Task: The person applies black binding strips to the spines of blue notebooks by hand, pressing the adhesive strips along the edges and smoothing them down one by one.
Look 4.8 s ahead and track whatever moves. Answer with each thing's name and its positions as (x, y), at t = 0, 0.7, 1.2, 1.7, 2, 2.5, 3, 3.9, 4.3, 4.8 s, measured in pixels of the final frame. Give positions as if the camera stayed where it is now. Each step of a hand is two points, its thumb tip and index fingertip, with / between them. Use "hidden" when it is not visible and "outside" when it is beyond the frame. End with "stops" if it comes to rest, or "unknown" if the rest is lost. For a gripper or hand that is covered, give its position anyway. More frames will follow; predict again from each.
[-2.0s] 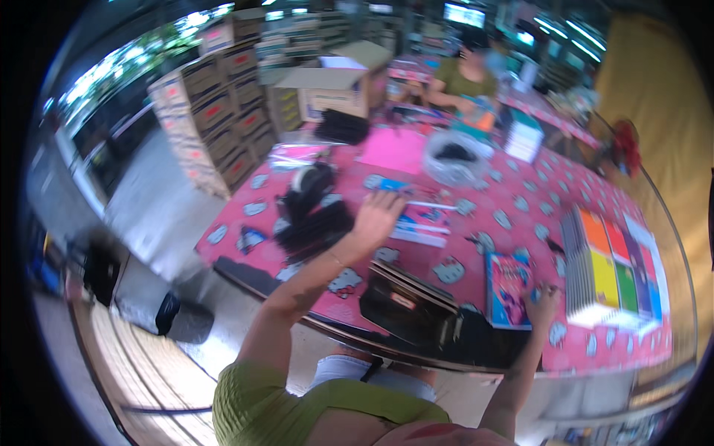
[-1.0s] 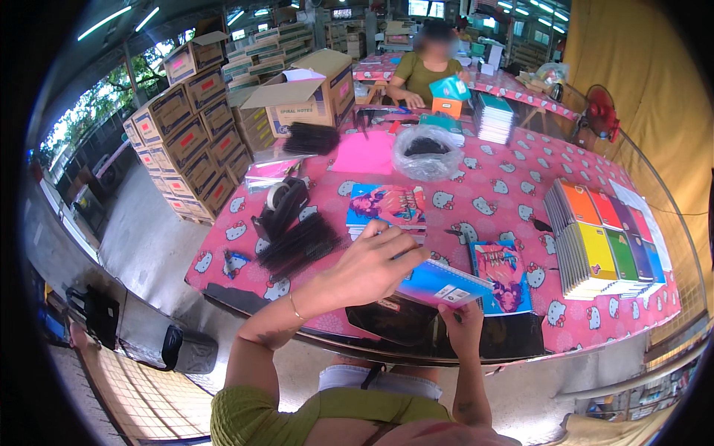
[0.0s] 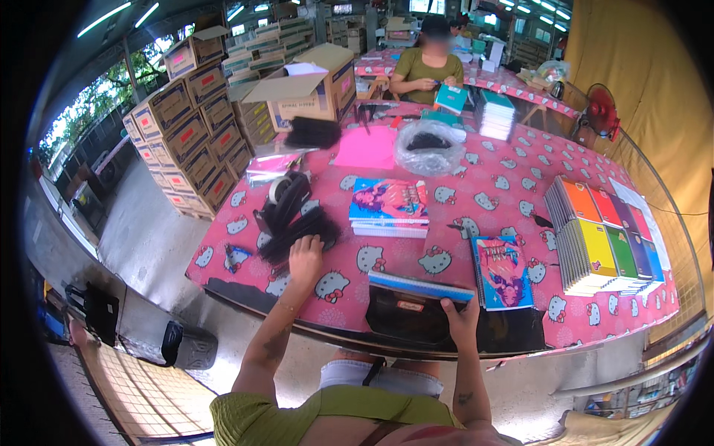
blue and pink illustrated notebook: (421, 289) (434, 290) (434, 288) (431, 289) (432, 288) (438, 288) (426, 288) (413, 280) (422, 288) (412, 286)
black spiral binding coil: hidden (341, 280) (347, 277) (341, 275) (336, 268) (349, 271) (342, 267) (373, 260) (376, 269) (379, 268)
left hand: (322, 244)/(319, 234) (364, 278)/(366, 267) (362, 277)/(362, 267) (363, 279)/(366, 266) (370, 276)/(373, 262) (377, 278)/(374, 265) (395, 308)/(378, 266) (407, 300)/(403, 256) (413, 313)/(409, 272) (420, 301)/(411, 255)
right hand: (442, 299)/(455, 283) (381, 275)/(380, 267) (381, 273)/(382, 267) (380, 279)/(383, 272) (382, 279)/(384, 271) (390, 278)/(390, 272) (397, 279)/(395, 273) (416, 286)/(418, 266) (443, 301)/(456, 269) (427, 293)/(432, 281)

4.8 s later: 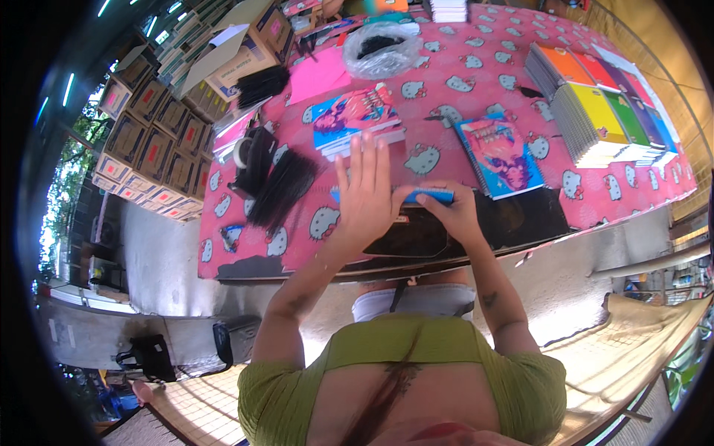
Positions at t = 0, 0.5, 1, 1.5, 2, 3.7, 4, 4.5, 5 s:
blue and pink illustrated notebook: (402, 196) (389, 194) (370, 194) (371, 195) (402, 193) (500, 150) stops
blue and pink illustrated notebook: (355, 115) (355, 115) (355, 115) (355, 115) (355, 115) (390, 196) (396, 191) (419, 187) (421, 185)
black spiral binding coil: (359, 190) (363, 188) (368, 189) (372, 190) (400, 186) (472, 157) stops
left hand: (416, 211)/(388, 164) (419, 210)/(393, 166) (431, 225)/(410, 178) (421, 194)/(417, 185) (403, 186)/(405, 167) (340, 203)/(333, 185) (312, 180)/(305, 172) (331, 197)/(326, 182) (342, 202)/(338, 190)
right hand: (421, 199)/(423, 184) (417, 202)/(414, 190) (413, 202)/(408, 189) (437, 193)/(431, 185) (431, 196)/(424, 180) (424, 207)/(436, 176) (418, 199)/(431, 162) (363, 190)/(359, 183) (353, 196)/(360, 190)

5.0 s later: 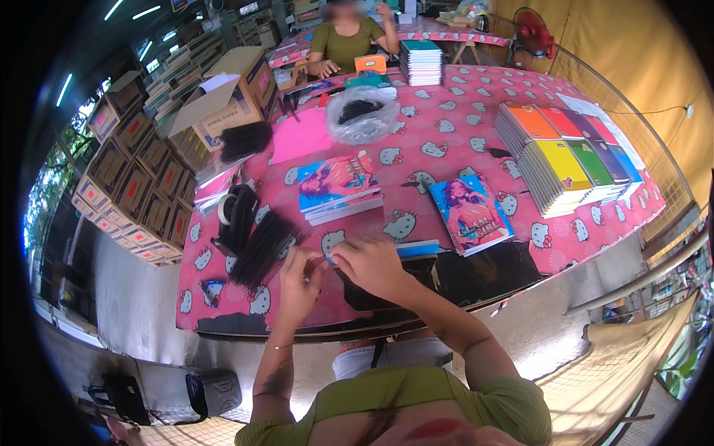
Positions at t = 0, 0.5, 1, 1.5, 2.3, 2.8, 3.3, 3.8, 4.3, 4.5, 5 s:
blue and pink illustrated notebook: (399, 251) (400, 251) (392, 253) (385, 254) (374, 257) (387, 256) (372, 258) (364, 258) stops
black spiral binding coil: (306, 264) (312, 259) (317, 255) (336, 253) (338, 251) (359, 251) (355, 251) (359, 252) stops
left hand: (324, 266)/(321, 254) (331, 262)/(329, 250) (338, 259)/(330, 241) (364, 285)/(335, 254) (380, 292)/(355, 255) (380, 266)/(368, 234) (391, 285)/(373, 243) (408, 282)/(386, 240) (415, 287)/(401, 251) (405, 259)/(400, 240) (395, 262)/(393, 251)
right hand: (336, 260)/(343, 255) (344, 259)/(342, 250) (360, 259)/(360, 253) (373, 265)/(365, 249) (377, 258)/(373, 244) (407, 259)/(408, 247) (395, 257)/(398, 247) (397, 264)/(394, 259) (396, 266)/(396, 259) (404, 265)/(402, 259) (409, 251)/(416, 247)

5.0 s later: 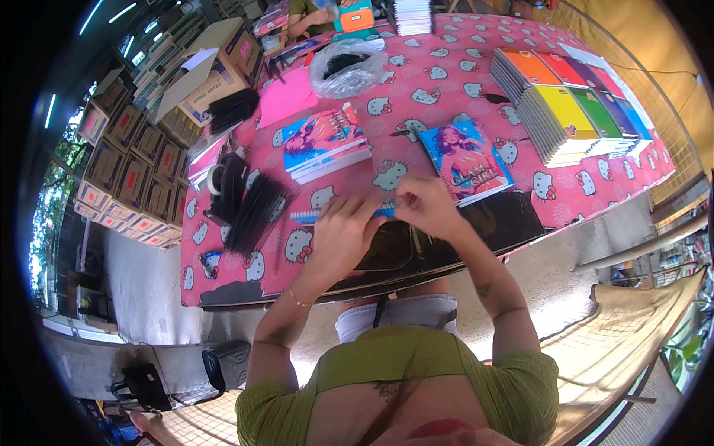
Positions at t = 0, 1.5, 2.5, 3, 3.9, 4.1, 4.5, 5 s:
blue and pink illustrated notebook: (346, 213) (451, 163) stops
blue and pink illustrated notebook: (324, 137) (385, 193) (363, 213) (388, 207) (375, 210) (376, 205) (379, 206) (369, 211)
black spiral binding coil: (346, 209) hidden (434, 170) stops
black spiral binding coil: hidden hidden hidden (295, 234) (297, 220) (298, 208) (307, 208) (315, 211)
left hand: (380, 215)/(376, 204) (352, 187)/(364, 165) (280, 210)/(271, 196) (312, 226)/(309, 215) (324, 219)/(320, 207) (337, 216)/(320, 186) (360, 234)/(322, 198) (370, 229)/(339, 188)
right hand: (394, 203)/(402, 198) (410, 210)/(413, 195) (386, 215)/(398, 180) (333, 212)/(331, 207) (346, 215)/(341, 208) (347, 211)/(343, 205) (357, 218)/(347, 203) (376, 215)/(364, 199)

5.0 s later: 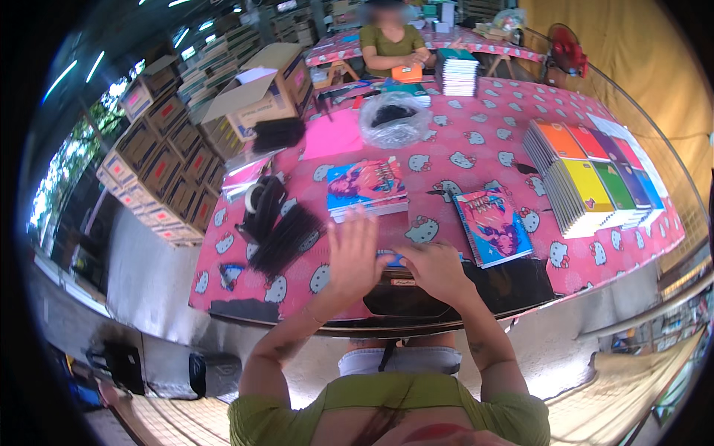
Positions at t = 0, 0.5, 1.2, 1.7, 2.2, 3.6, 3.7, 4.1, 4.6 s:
blue and pink illustrated notebook: (399, 260) (396, 259) (396, 262) (374, 261) (368, 260) (491, 197) (495, 202) (489, 222) (489, 222)
blue and pink illustrated notebook: (366, 184) (366, 184) (366, 184) (366, 184) (366, 184) (366, 184) (366, 184) (370, 191) (417, 256)
black spiral binding coil: (348, 252) (356, 249) (351, 254) (362, 255) (370, 254) (491, 195) (472, 208) (460, 226) (460, 226)
left hand: (396, 277)/(374, 234) (401, 279)/(382, 234) (408, 280)/(390, 240) (411, 286)/(396, 243) (421, 288)/(404, 245) (350, 200)/(352, 191) (353, 211)/(356, 202) (340, 195)/(349, 181) (380, 236)/(398, 227)
right hand: (406, 264)/(397, 248) (399, 268)/(397, 241) (413, 268)/(415, 258) (407, 268)/(403, 259) (406, 270)/(402, 261) (498, 237)/(499, 217) (494, 246)/(498, 219) (443, 251)/(464, 212) (415, 280)/(418, 267)

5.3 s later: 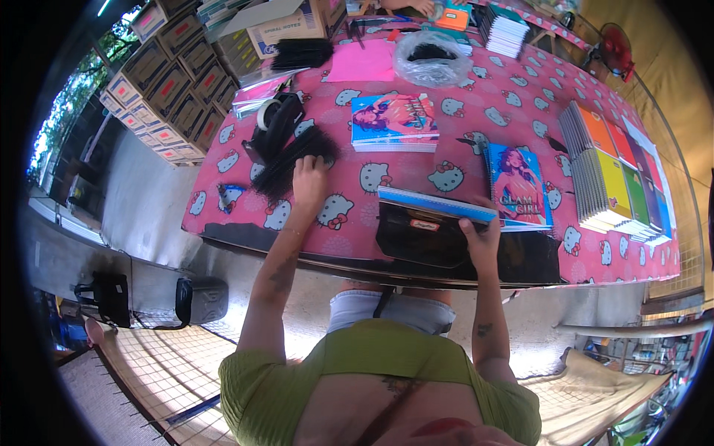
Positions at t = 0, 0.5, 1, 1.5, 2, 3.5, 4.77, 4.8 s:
blue and pink illustrated notebook: (437, 206) (454, 208) (452, 208) (455, 206) (448, 203) (445, 209) (404, 196) (400, 196)
black spiral binding coil: hidden (350, 191) (356, 192) (360, 183) (360, 181) (413, 193) (403, 188) (402, 188)
left hand: (326, 168)/(325, 159) (365, 192)/(368, 180) (375, 195)/(374, 181) (384, 194)/(384, 182) (409, 227)/(393, 182) (428, 220)/(431, 198) (449, 218)/(438, 168) (446, 234)/(440, 185)
right hand: (460, 221)/(474, 200) (394, 195)/(395, 187) (392, 194)/(397, 190) (398, 198)/(397, 189) (411, 192)/(409, 187) (460, 227)/(471, 195) (433, 215)/(432, 207) (433, 216)/(431, 207)

